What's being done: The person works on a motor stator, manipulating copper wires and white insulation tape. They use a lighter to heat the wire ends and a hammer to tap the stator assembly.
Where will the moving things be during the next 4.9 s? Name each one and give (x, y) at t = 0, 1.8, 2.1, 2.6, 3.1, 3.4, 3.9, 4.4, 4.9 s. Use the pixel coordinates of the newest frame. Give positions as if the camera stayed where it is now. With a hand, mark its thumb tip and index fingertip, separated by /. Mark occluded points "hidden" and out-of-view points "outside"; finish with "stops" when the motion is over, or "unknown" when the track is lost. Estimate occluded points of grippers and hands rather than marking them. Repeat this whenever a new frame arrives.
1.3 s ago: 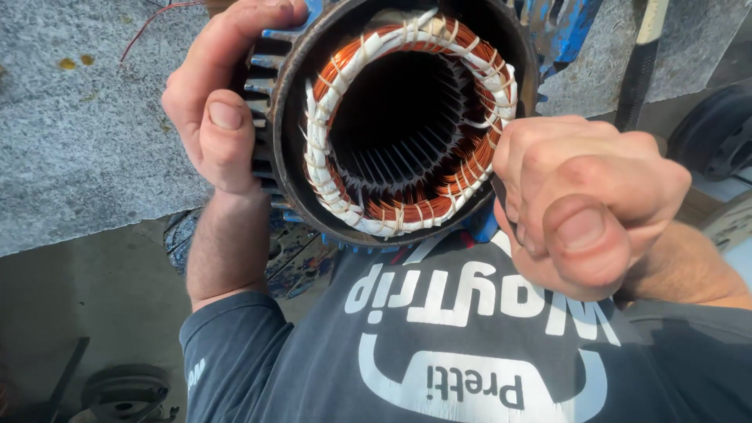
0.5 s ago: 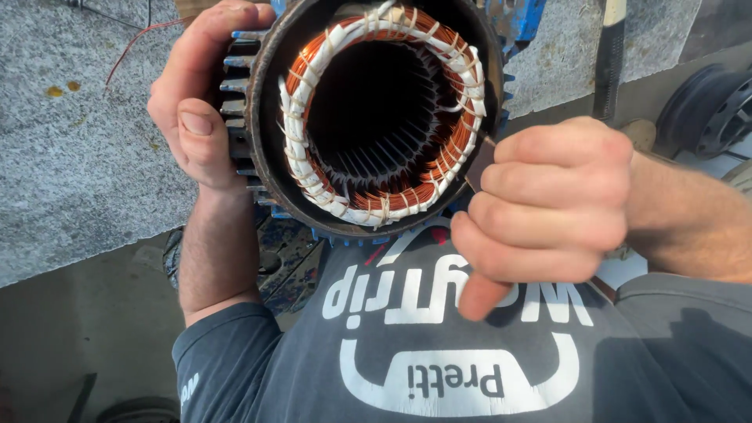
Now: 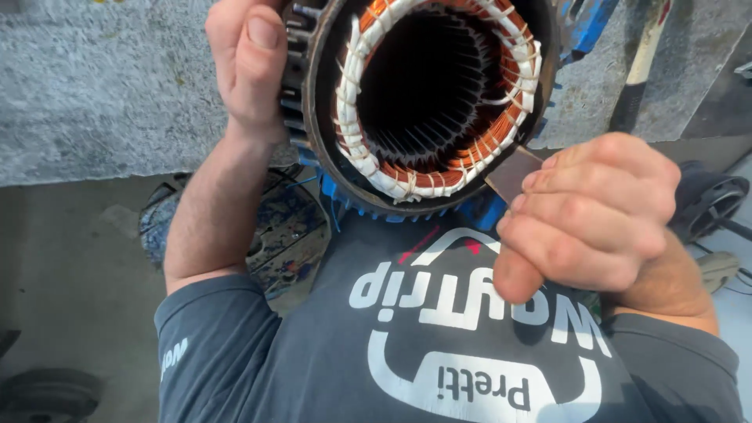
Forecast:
blue motor stator with copper windings: (429, 88) (435, 93) (404, 90) (437, 87) (392, 65) (415, 48) (420, 49) (412, 62) (412, 62)
flat brown stick tool: (515, 176) hidden (509, 182) (464, 239) (429, 180) (436, 158) (455, 165) (421, 178) (415, 182)
left hand: (269, 19)/(299, 6) (280, 59)/(286, 74) (242, 118)/(245, 18) (367, 198)/(247, 102) (403, 180)/(236, 139) (397, 162)/(281, 138) (330, 145)/(356, 79) (320, 146)/(342, 95) (326, 131)/(344, 83)
right hand: (475, 274)/(510, 209) (447, 196)/(467, 134) (595, 313)/(560, 211) (492, 389)/(523, 300) (491, 207)/(464, 195) (473, 198)/(442, 164) (418, 203)/(461, 192) (399, 200)/(437, 198) (411, 196)/(427, 200)

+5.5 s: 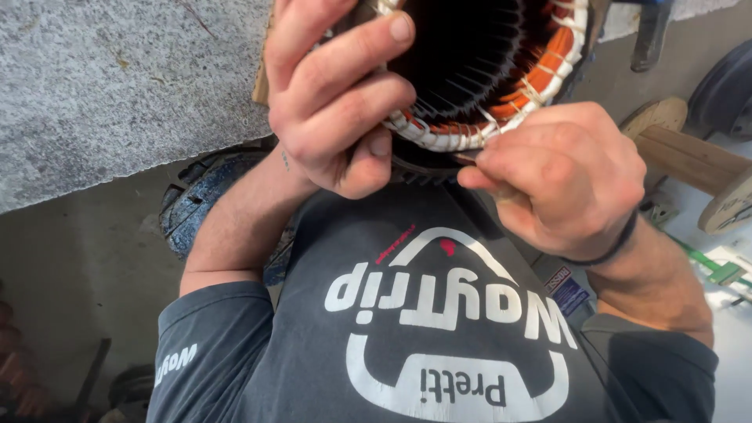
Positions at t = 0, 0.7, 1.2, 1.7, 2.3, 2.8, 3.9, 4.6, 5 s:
blue motor stator with copper windings: (470, 59) (472, 40) (460, 39) (424, 38) (466, 52) (424, 37) outside outside outside
flat brown stick tool: (468, 157) (539, 129) (586, 110) (553, 132) (508, 160) (451, 151) (619, 48) hidden hidden
left hand: (388, 140)/(399, 82) (373, 131)/(401, 62) outside (291, 91)/outside (336, 105)/outside (290, 102)/outside (332, 31)/outside outside outside
right hand: (465, 165)/(493, 159) (436, 159)/(477, 154) (673, 114)/(637, 87) unknown

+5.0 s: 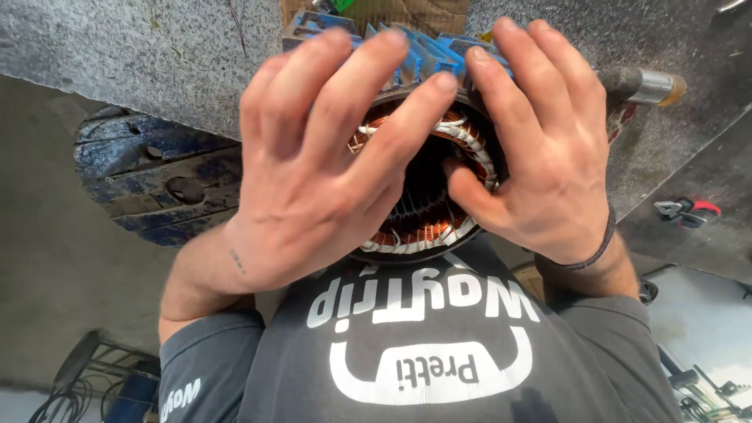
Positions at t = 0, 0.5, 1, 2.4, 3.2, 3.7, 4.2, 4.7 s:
blue motor stator with copper windings: (417, 159) (417, 185) (402, 221) (398, 209) (401, 211) (426, 232) (439, 208) (436, 219)
soft-faced hammer with wooden handle: (635, 94) (635, 94) (610, 113) (472, 246) (477, 251) (509, 256) (527, 254) (555, 230)
left hand: (389, 142)/(428, 83) (379, 175)/(414, 104) (334, 201)/(325, 93) (312, 170)/(316, 101) (317, 176)/(324, 108) (350, 237)/(298, 128) (340, 224)/(306, 153) (367, 255)/(310, 197)
right hand: (455, 160)/(492, 54) (497, 180)/(557, 86) (589, 137)/(608, 135) (492, 287)/(498, 241) (518, 281)/(518, 242) (570, 264)/(556, 230) (614, 253)/(568, 219) (659, 227)/(607, 192)

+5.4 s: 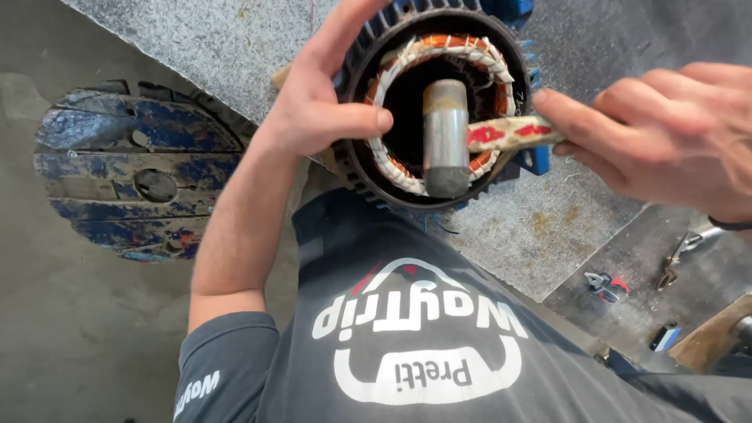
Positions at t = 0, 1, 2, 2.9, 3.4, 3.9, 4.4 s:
blue motor stator with copper windings: (437, 108) (431, 94) (440, 49) (413, 111) stops
soft-faced hammer with wooden handle: (511, 133) (516, 111) (615, 164) (489, 140) (495, 159) (487, 102) (497, 117)
left hand: (386, 126)/outside (364, 65)/outside (478, 134)/(505, 57) (396, 202)/(335, 105) (394, 190)/(347, 115) (393, 189)/(353, 118) (388, 184)/(343, 117)
right hand: (557, 146)/(538, 103) (583, 109)/(536, 64) (656, 178)/(672, 142) (539, 154)/(527, 108) (545, 148)/(517, 103) (533, 119)/(507, 73) (554, 115)/(519, 70)

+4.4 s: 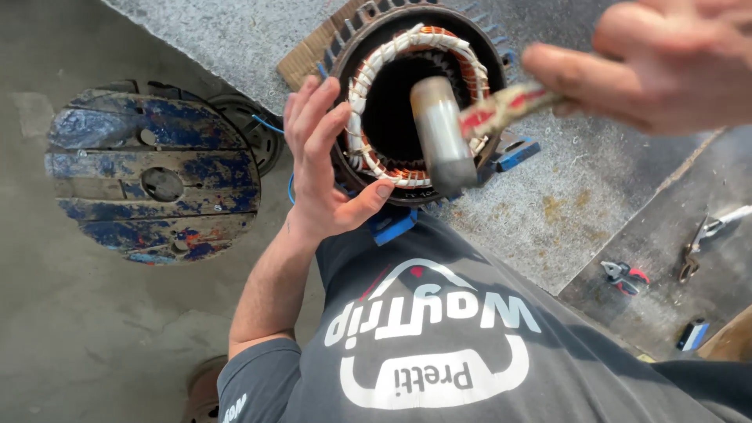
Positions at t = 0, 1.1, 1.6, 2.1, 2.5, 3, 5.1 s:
blue motor stator with copper windings: (417, 106) (435, 82) (442, 95) (446, 91) stops
soft-faced hammer with wooden handle: (505, 108) (565, 117) (511, 42) (540, 75) (519, 42) (526, 19) (569, 122)
left hand: (391, 180)/(343, 107) (383, 99)/(354, 3) (396, 110)/(368, 10) (392, 104)/(367, 7) (393, 108)/(364, 8) (400, 105)/(367, 5) (444, 184)/(469, 154)
right hand: (566, 104)/(528, 57) (584, 121)/(576, 79) (583, 68)/(548, 30) (590, 61)/(553, 20) (576, 52)/(547, 0) (546, 58)/(526, 3) (602, 121)/(649, 89)

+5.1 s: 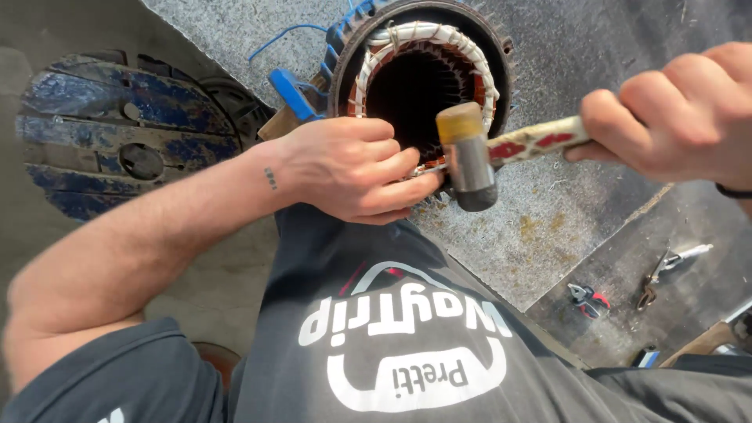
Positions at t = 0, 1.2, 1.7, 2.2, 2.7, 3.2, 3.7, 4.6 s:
blue motor stator with copper windings: (417, 94) (447, 156) (447, 156) (447, 156) (447, 196) (438, 197) (495, 196) (465, 179)
soft-faced hammer with wooden handle: (535, 141) (531, 120) (588, 180) (597, 241) stops
green lighter: hidden (256, 146) (250, 1) (379, 100) stops
left hand: (407, 201)/(432, 170) (255, 151)/(251, 132) (236, 7)/outside (423, 96)/(441, 76) (433, 116)/(460, 92) (416, 96)/(413, 107) (442, 149)/(438, 138) (391, 72)/(394, 20)
right hand: (576, 140)/(624, 108) (555, 128)/(566, 80) (564, 197)/(571, 200) unknown

